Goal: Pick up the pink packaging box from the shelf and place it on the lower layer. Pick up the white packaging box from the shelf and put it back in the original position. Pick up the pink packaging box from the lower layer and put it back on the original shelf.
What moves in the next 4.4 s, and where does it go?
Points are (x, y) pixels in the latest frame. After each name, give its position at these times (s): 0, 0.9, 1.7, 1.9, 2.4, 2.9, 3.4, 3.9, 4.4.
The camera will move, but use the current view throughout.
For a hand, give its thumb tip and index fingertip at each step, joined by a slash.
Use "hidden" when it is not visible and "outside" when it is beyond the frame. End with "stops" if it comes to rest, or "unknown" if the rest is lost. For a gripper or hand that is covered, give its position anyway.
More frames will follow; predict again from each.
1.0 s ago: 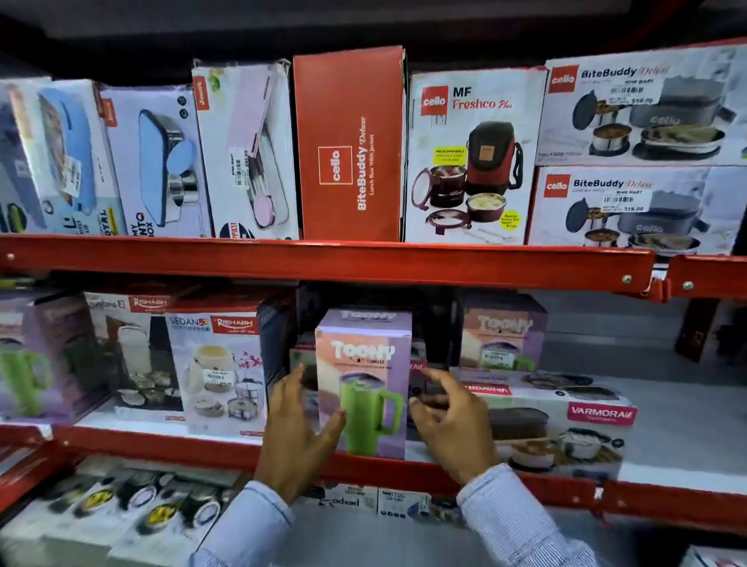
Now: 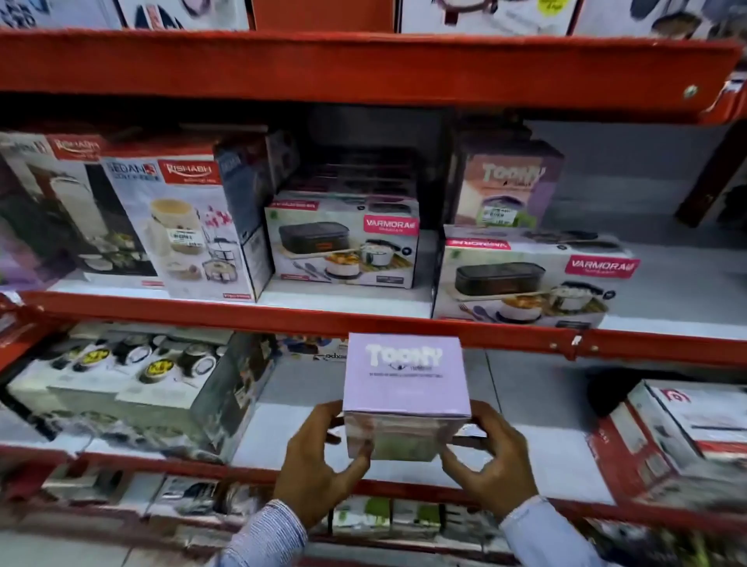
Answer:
pink-purple Toony tumbler box: (405, 395) (406, 401) (406, 401) (406, 401) (406, 401) (406, 401) (403, 418) (437, 387) (609, 207)
white Varmora lunchbox carton: (531, 278) (531, 278) (411, 237) (347, 254) (330, 264) stops
left hand: (371, 443)/(358, 399) (425, 295)/(416, 266) (326, 247)/(309, 227) (271, 266)/(259, 247) (266, 281)/(250, 267) (266, 314)/(248, 294) (390, 445)/(368, 405) (415, 419)/(390, 375) (537, 265)/(492, 215)
right hand: (441, 441)/(447, 403) (611, 312)/(634, 295) (491, 272)/(509, 241) (420, 284)/(433, 257) (405, 293)/(415, 268) (466, 316)/(467, 299) (432, 448)/(433, 411) (470, 413)/(477, 374) (618, 265)/(627, 226)

